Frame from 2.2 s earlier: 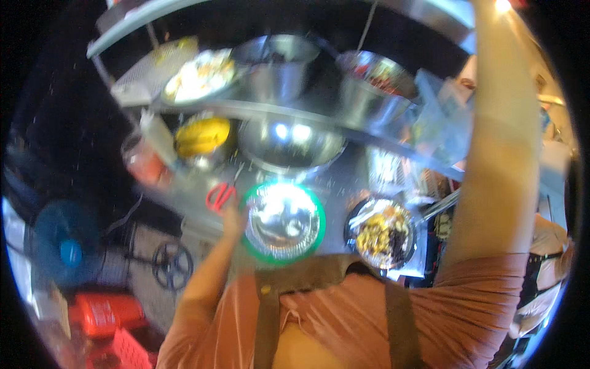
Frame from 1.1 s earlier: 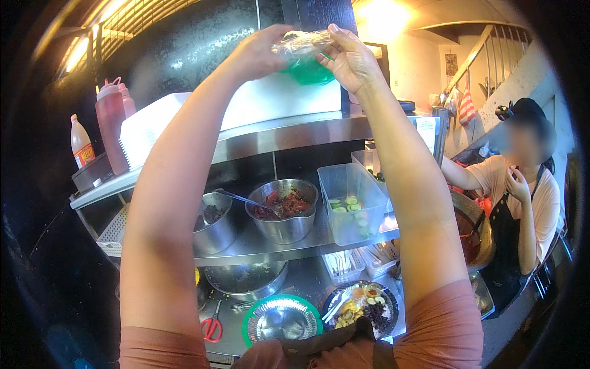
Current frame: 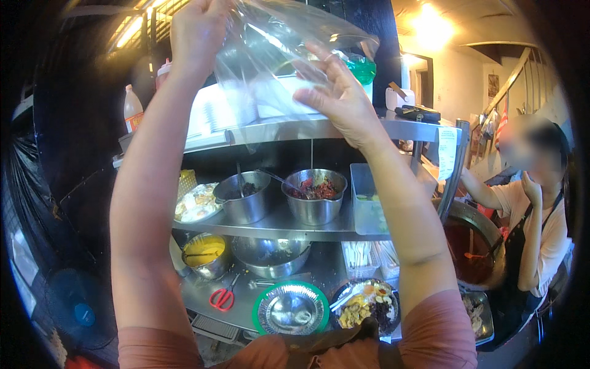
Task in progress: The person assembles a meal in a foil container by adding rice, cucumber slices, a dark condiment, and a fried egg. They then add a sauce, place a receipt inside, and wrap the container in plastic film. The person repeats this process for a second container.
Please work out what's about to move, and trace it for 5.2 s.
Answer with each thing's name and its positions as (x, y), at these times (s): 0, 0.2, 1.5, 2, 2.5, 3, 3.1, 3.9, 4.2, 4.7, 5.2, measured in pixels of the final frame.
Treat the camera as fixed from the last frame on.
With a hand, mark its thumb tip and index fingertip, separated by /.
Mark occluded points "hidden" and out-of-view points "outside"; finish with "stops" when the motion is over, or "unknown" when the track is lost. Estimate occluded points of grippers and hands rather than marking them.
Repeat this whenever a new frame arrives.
green plate with foil liner: (291, 309) (291, 309) (291, 309) (291, 309) (291, 309) (291, 309) (291, 309) (291, 309) (291, 309) (291, 309) (294, 345)
clear plastic bag: (281, 60) (289, 91) outside hidden hidden hidden hidden outside outside outside outside
left hand: (225, 0)/(230, 9) (236, 34)/(236, 46) outside outside unknown
right hand: (297, 93)/(309, 50) (347, 108)/(333, 99) unknown

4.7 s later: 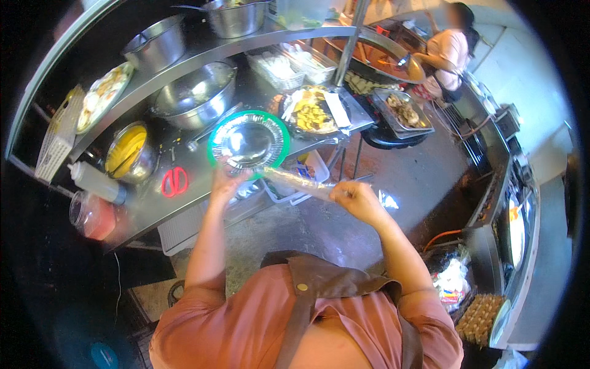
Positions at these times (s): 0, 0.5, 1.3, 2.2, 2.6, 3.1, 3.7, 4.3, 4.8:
green plate with foil liner: (249, 144) (279, 175) (441, 265) (459, 222) (458, 223) (459, 196) (436, 161) (485, 222) (510, 265)
clear plastic bag: (309, 184) (428, 152) (489, 229) (491, 224) (476, 228) (461, 196) (434, 166) (484, 222) (507, 265)
left hand: (242, 168)/(230, 158) (247, 162)/(241, 137) (468, 239)/(483, 209) (456, 199)/(454, 196) (445, 218)/(445, 219) (433, 178)/(431, 170) (410, 157)/(408, 153) (473, 184)/(473, 181) (517, 242)/(518, 233)
right hand: (335, 196)/(335, 192) (429, 160)/(428, 152) (490, 248)/(485, 237) (503, 249)/(508, 242) (463, 271)/(475, 263) (475, 230)/(471, 222) (396, 202)/(390, 200) (496, 246)/(495, 244) (503, 296)/(503, 294)

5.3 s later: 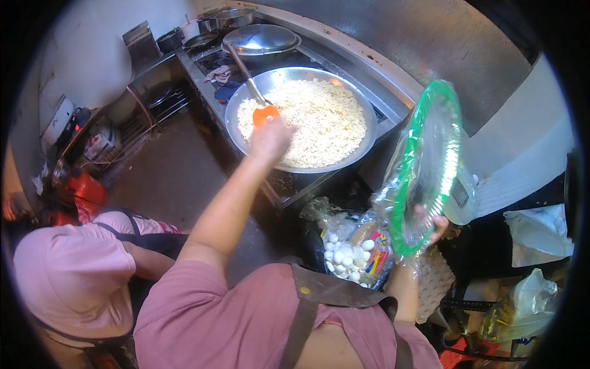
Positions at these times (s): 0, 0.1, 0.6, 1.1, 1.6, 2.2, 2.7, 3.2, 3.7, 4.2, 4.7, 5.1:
green plate with foil liner: (427, 169) (419, 171) (385, 190) (374, 157) (353, 137) (372, 150) (371, 156) (352, 169) outside outside outside outside
clear plastic bag: (423, 173) (416, 174) (382, 193) (374, 160) (351, 140) (369, 153) (370, 159) (349, 172) outside outside outside outside
orange plastic scoop: (266, 116) (264, 121) (289, 115) (310, 121) (340, 109) (383, 126) (306, 115) (316, 103) (388, 239) hidden hidden hidden
left hand: (296, 130)/(280, 133) (268, 140)/(256, 144) (285, 132)/(281, 130) (297, 118)/(300, 124) (314, 126)/(316, 126) (339, 135)/(348, 134) (293, 124)/(288, 124) (294, 114)/(288, 113) outside outside outside outside
right hand: (437, 220)/(424, 194) (443, 224)/(428, 194) (420, 227)/(415, 206) (410, 178)/(400, 162) (382, 148)/(366, 135) (407, 161)/(388, 147) (414, 170)/(396, 156) (396, 172)/(375, 161) (300, 309)/(272, 307) outside outside outside

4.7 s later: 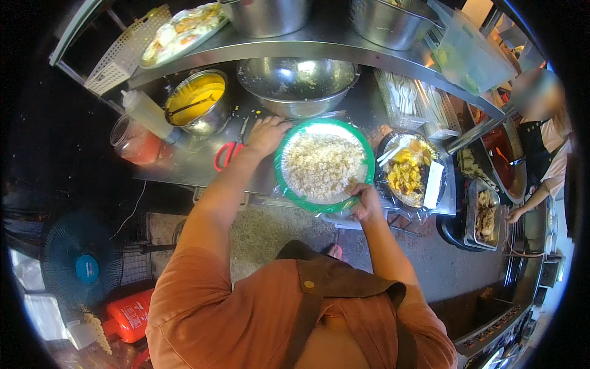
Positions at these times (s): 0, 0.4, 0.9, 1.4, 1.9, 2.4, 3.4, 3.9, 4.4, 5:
green plate with foil liner: (324, 165) (308, 157) (306, 151) stops
clear plastic bag: (324, 171) (309, 160) (306, 155) stops
metal tongs: (309, 118) (255, 127) (145, 50) (169, 24) (170, 83) (274, 153) (329, 130) (354, 134) (332, 144) (295, 155)
fried egg: hidden hidden hidden (201, 18) (223, 56) (305, 142) (300, 141) stops
left hand: (285, 132)/(287, 123) (235, 139)/(237, 129) (130, 80)/(127, 72) (145, 40)/(146, 37) (137, 118)/(140, 107) (241, 173)/(247, 160) (313, 167)/(303, 158) (337, 175)/(326, 161) (321, 187)/(309, 175) (289, 184)/(276, 177)
right hand: (353, 190)/(350, 180) (340, 174)/(335, 165) (349, 158)/(361, 148) (337, 166)/(358, 151) (327, 187)/(345, 169) (323, 196)/(340, 172) (415, 52)/(404, 39) (405, 44)/(397, 41) (408, 41)/(401, 40) (436, 58)/(427, 48)

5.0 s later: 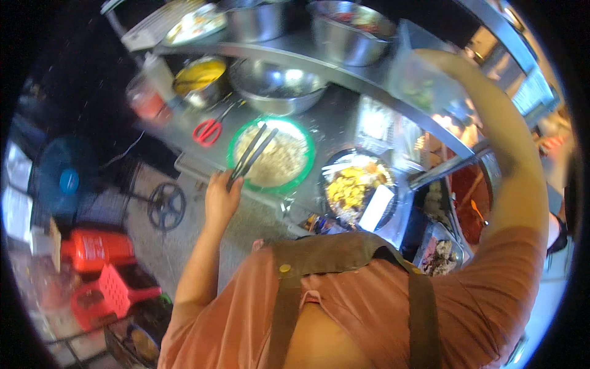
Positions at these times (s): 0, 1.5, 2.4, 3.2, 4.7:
metal tongs: (251, 155) (220, 137) (223, 128) stops
steel pot of dark condiment: (253, 18) (253, 18) (225, 48) (228, 262) (239, 215)
metal spoon: outside outside (255, 62) (241, 260) (270, 157)
left hand: (240, 181)/(231, 172) (211, 145)/(209, 132) (211, 33)/(224, 30) (213, 252)/(224, 255) (245, 151)/(256, 151)
right hand: (423, 89)/(417, 79) (302, 84)/(311, 73) (264, 52)/(274, 48) (254, 275)/(262, 277) (256, 238)/(267, 238)

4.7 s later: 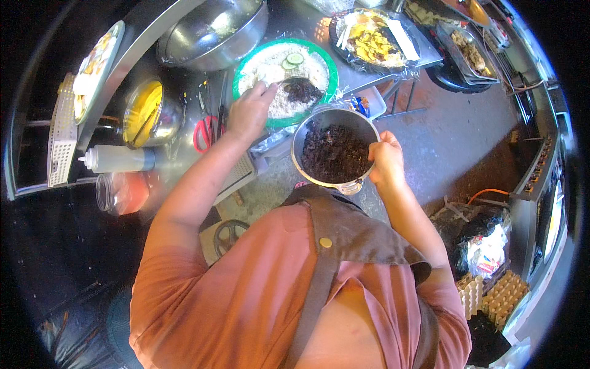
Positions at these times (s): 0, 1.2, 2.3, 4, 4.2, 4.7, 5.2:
steel pot of dark condiment: (336, 148) (335, 151) (371, 154) outside stops
metal spoon: (289, 86) (289, 96) (281, 84) outside stops
stack of small yellow cups: hidden hidden hidden (70, 113) (70, 113) (78, 95) (40, 120)
left hand: (267, 100)/(275, 89) (277, 109)/(280, 105) (265, 105)/(272, 88) (52, 123)/(53, 123) (68, 109)/(66, 112) (73, 91)/(74, 89) (43, 116)/(47, 113)
right hand: (367, 150)/(376, 139) (366, 152)/(374, 140) (400, 155)/(409, 147) (195, 36)/(190, 30) (171, 65)/(166, 48) (98, 118)/(95, 111) (49, 109)/(54, 102)

